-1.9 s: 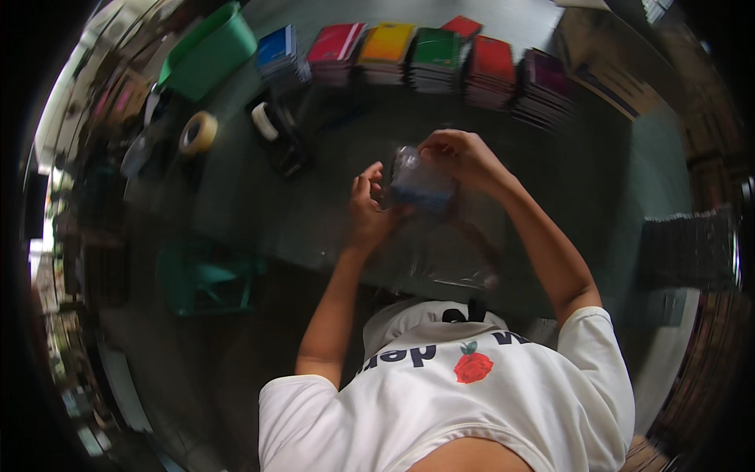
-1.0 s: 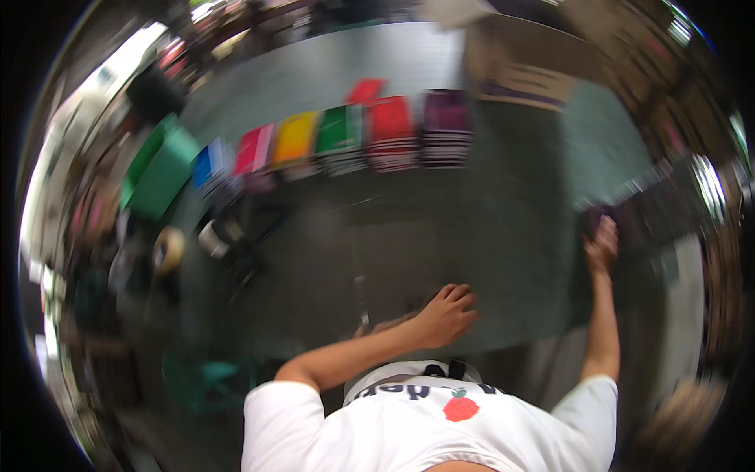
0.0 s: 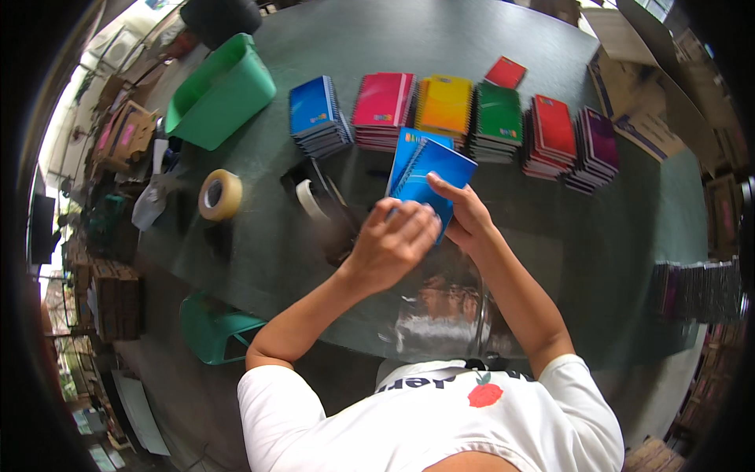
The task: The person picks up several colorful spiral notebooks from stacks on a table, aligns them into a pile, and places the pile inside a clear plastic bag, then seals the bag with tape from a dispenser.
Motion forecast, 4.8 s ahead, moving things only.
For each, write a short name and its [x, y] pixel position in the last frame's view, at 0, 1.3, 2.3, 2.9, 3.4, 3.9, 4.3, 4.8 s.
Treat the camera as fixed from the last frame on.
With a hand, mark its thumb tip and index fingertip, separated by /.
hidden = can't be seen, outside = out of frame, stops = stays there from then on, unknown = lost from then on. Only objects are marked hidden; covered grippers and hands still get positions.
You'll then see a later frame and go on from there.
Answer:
pile of assorted colorful spiral notebooks: [428, 181] [502, 245] [474, 273] [471, 258] [481, 228] [476, 226] [501, 228] [522, 230]
left hand: [427, 239]/[433, 216] [489, 274]/[489, 252] [449, 263]/[460, 249] [443, 247]/[450, 237] [448, 181]/[437, 154] [428, 148]/[454, 137] [460, 125]/[448, 113] [511, 151]/[526, 141]
right hand: [432, 177]/[417, 172] [500, 261]/[492, 237] [491, 275]/[491, 265] [504, 255]/[500, 251] [498, 223]/[488, 217] [515, 196]/[482, 206] [517, 226]/[500, 218] [536, 218]/[518, 219]

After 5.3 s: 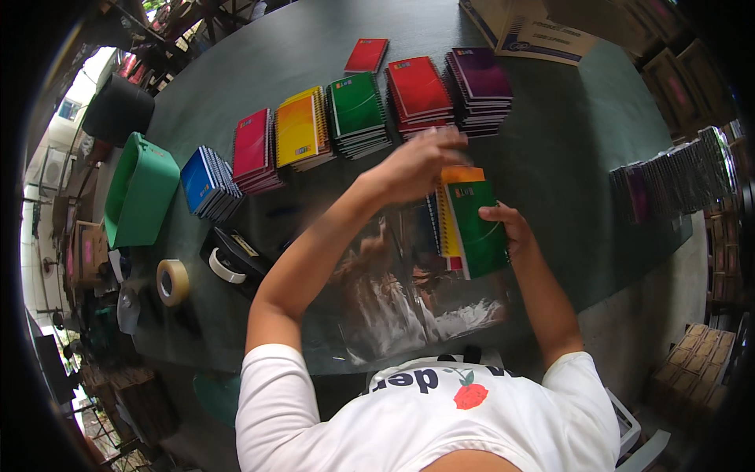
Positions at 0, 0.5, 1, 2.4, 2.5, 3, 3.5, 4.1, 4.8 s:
pile of assorted colorful spiral notebooks: [472, 224] [506, 226] [503, 208] [466, 212] [459, 214] [502, 220] [516, 228] [400, 300] [419, 299]
left hand: [436, 171]/[465, 164] [476, 170]/[499, 165] [451, 120]/[467, 109] [379, 148]/[371, 117] [298, 158]/[295, 138] [486, 141]/[505, 138] [519, 271]/[523, 262] [423, 326]/[374, 276] [420, 311]/[401, 280]
right hand: [491, 198]/[463, 201] [526, 189]/[506, 186] [532, 190]/[515, 181] [478, 203]/[459, 197] [472, 203]/[452, 201] [517, 203]/[493, 199] [532, 210]/[502, 209] [433, 342]/[413, 258] [417, 332]/[425, 275]

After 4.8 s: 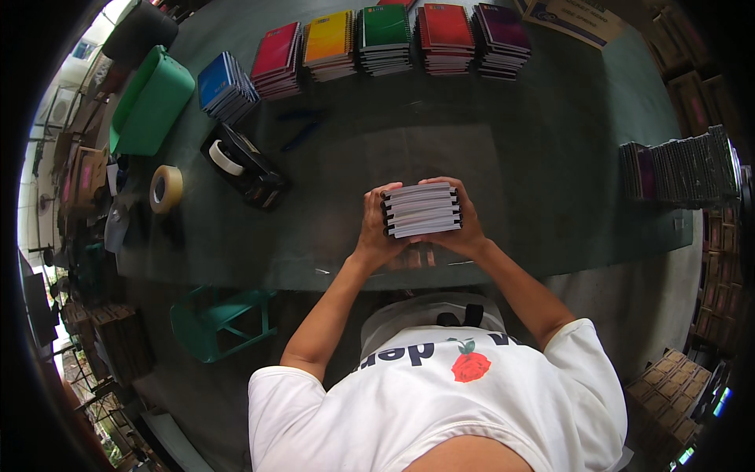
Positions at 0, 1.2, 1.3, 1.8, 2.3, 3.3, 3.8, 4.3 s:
pile of assorted colorful spiral notebooks: [421, 210] [412, 186] [416, 185] [410, 185] stops
clear plastic wrapper: [434, 189] [434, 189] [434, 189] [438, 187] [442, 197] [401, 191] [392, 191] [405, 197]
left hand: [418, 233]/[405, 190] [409, 196]/[375, 192] [409, 193]/[370, 174] [487, 239]/[482, 239] [472, 251]/[474, 245] [428, 138]/[442, 131] [352, 163]/[356, 147] [377, 214]/[374, 221]
right hand: [414, 245]/[432, 182] [412, 201]/[441, 205] [421, 193]/[449, 203] [513, 194]/[515, 214] [488, 243]/[487, 248] [417, 208]/[416, 192] [413, 211]/[410, 178] [421, 215]/[408, 165]

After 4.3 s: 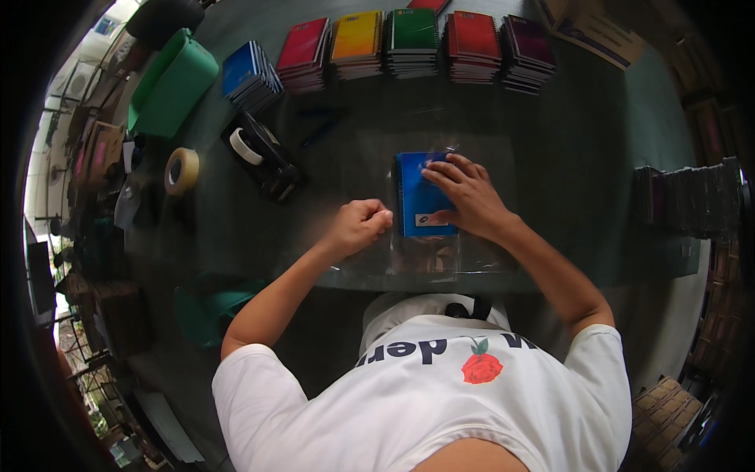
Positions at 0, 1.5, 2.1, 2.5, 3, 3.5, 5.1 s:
pile of assorted colorful spiral notebooks: [426, 194] [432, 190] [425, 193] [447, 185] [446, 182] [444, 181] [450, 177]
clear plastic wrapper: [420, 201] [433, 189] [424, 194] [443, 185] [445, 185] [443, 187] [449, 178]
left hand: [392, 215]/[388, 222] [277, 187]/[284, 194] [421, 186]/[389, 178] [425, 207]/[404, 155] [429, 208]/[398, 167] [423, 213]/[409, 187] [438, 185]/[442, 161]
right hand: [434, 220]/[426, 169] [440, 205]/[435, 183] [438, 204]/[454, 137] [453, 214]/[464, 151] [461, 218]/[496, 168] [471, 214]/[489, 185] [455, 181]/[453, 157]

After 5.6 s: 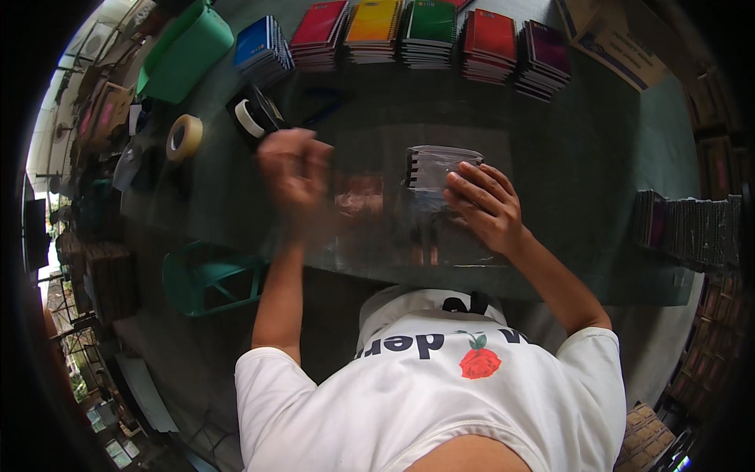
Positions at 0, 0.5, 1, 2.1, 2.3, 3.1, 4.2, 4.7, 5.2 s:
pile of assorted colorful spiral notebooks: [442, 178] [426, 202] [449, 220] [425, 209] [425, 198] [433, 185] [432, 202] [423, 200] [428, 196]
clear plastic wrapper: [442, 178] [426, 202] [449, 220] [425, 209] [425, 198] [434, 177] [433, 216] [423, 200] [428, 196]
left hand: [324, 147]/[306, 135] [270, 171]/[277, 181] [439, 184]/[436, 194] [429, 189]/[425, 152] [405, 157]/[423, 154] [420, 256]/[450, 239] [425, 188]/[428, 152] [431, 205]/[427, 172] [423, 179]/[429, 154]
right hand: [457, 204]/[447, 195] [458, 210]/[448, 192] [461, 213]/[447, 194] [432, 184]/[437, 156] [459, 161]/[437, 156] [455, 214]/[439, 197] [441, 223]/[430, 210] [443, 214]/[440, 199] [442, 185]/[441, 167]

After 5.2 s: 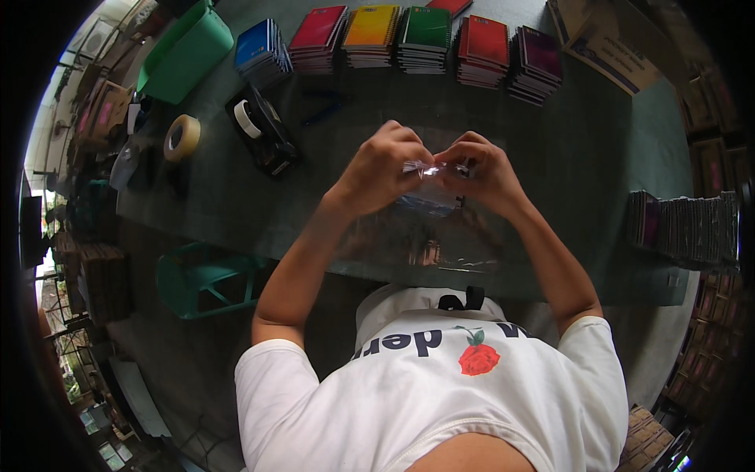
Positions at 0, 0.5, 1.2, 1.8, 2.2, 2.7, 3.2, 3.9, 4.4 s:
pile of assorted colorful spiral notebooks: [431, 182] [417, 197] [389, 229] [409, 214] [457, 186] [606, 219] [654, 209] [638, 179] [638, 179]
clear plastic wrapper: [431, 182] [417, 197] [389, 229] [409, 214] [457, 186] [606, 219] [654, 209] [638, 179] [638, 179]
blue spiral notebook: [252, 44] [252, 44] [252, 44] [252, 44] [252, 44] [252, 44] [252, 44] [343, 60] [389, 129]
left hand: [423, 177]/[430, 152] [415, 224]/[415, 217] [281, 177]/[286, 186] [423, 197]/[418, 209] [432, 205]/[415, 147] [544, 314]/[564, 309] [439, 123]/[441, 111] [334, 92]/[338, 82] [380, 94]/[374, 107]
right hand: [441, 183]/[441, 165] [428, 217]/[423, 197] [428, 201]/[413, 184] [429, 217]/[408, 177] [444, 155]/[444, 165] [565, 238]/[602, 206] [648, 222]/[664, 209] [396, 75]/[375, 82] [397, 117]/[379, 125]

